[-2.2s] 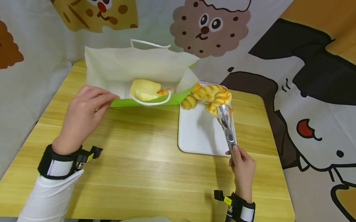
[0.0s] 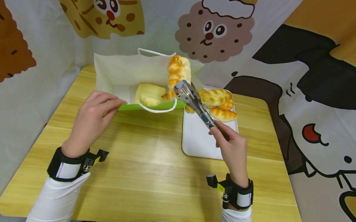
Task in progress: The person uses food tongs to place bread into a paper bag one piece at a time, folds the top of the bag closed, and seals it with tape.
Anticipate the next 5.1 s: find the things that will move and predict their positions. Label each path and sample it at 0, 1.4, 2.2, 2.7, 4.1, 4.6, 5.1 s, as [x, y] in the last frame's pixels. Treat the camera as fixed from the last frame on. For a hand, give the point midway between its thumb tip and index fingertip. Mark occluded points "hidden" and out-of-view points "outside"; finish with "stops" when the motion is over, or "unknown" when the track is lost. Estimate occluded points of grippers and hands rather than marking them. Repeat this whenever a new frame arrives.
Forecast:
metal food tongs: [197, 107] [174, 98] [178, 98] [199, 99] [232, 119] [220, 122] [216, 119]
short ridged bread roll: [179, 75] [148, 89] [122, 97] stops
right hand: [215, 125] [191, 109] [196, 107] [217, 113] [238, 132] [226, 132] [222, 129]

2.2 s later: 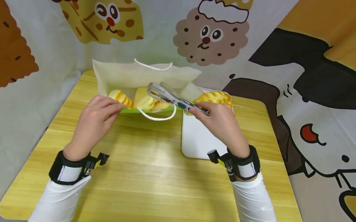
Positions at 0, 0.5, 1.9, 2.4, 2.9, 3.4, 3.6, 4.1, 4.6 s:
metal food tongs: [176, 100] [195, 101] [229, 120] [218, 123] [214, 120] [212, 118] [212, 115] [210, 115] [214, 116]
right hand: [193, 108] [213, 114] [236, 133] [224, 133] [220, 130] [217, 126] [216, 124] [215, 124] [218, 128]

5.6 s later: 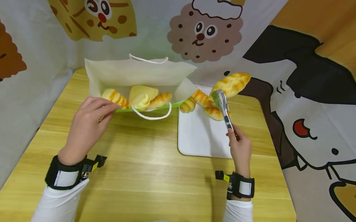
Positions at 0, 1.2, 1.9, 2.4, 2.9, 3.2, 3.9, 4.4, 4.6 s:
metal food tongs: [225, 112] [206, 94] [183, 96] [182, 93] [177, 92] [179, 91] [187, 85] [195, 87] [204, 87]
large braided bread: [231, 86] [188, 34] [137, 60] [135, 82] [139, 81] [143, 86] [153, 86] stops
right hand: [233, 126] [227, 110] [206, 107] [202, 97] [197, 94] [197, 94] [204, 89] [216, 95] [225, 96]

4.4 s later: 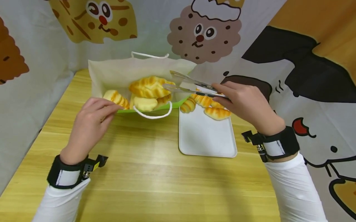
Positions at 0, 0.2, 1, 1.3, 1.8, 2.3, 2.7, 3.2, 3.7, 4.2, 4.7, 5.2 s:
metal food tongs: [195, 87] [203, 87] [242, 91] [236, 98] [221, 108] [208, 113] [207, 118] [206, 116] [205, 115] [207, 117] [213, 121] [225, 116]
small round striped bun: [187, 105] [187, 105] [187, 105] [187, 105] [187, 105] [187, 105] [187, 105] [187, 105] [188, 105] [189, 105] [195, 109] [210, 103]
right hand: [216, 95] [224, 96] [259, 104] [254, 111] [234, 119] [220, 122] [217, 126] [217, 124] [215, 124] [216, 126] [223, 131] [238, 130]

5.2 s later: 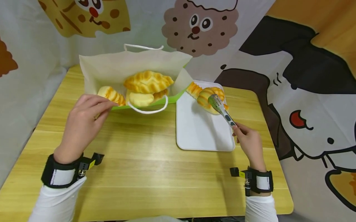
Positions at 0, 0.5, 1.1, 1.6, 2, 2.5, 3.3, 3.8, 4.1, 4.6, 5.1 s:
metal food tongs: [222, 111] [241, 106] [245, 93] [202, 95] [181, 85] [161, 82] [156, 85] [183, 88] [199, 88] [229, 88] [240, 108]
small round striped bun: [207, 98] [222, 84] [217, 61] [164, 77] [147, 78] [135, 82] [127, 99] stops
right hand: [236, 124] [255, 121] [262, 116] [225, 109] [203, 93] [181, 88] [174, 91] [205, 98] [224, 101] [249, 106] [250, 118]

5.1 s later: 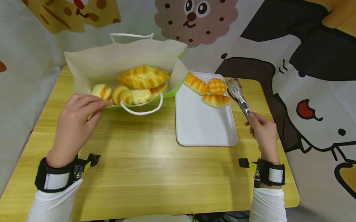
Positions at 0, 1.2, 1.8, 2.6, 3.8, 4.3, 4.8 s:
metal food tongs: [241, 102] [235, 114] [230, 112] [231, 112] [245, 101] [253, 83] [223, 77]
tapered orange-topped bread roll: [216, 100] [216, 100] [213, 98] [215, 99] [227, 82] [231, 56] [186, 50]
right hand: [252, 113] [245, 123] [237, 121] [237, 122] [254, 114] [263, 105] [241, 97]

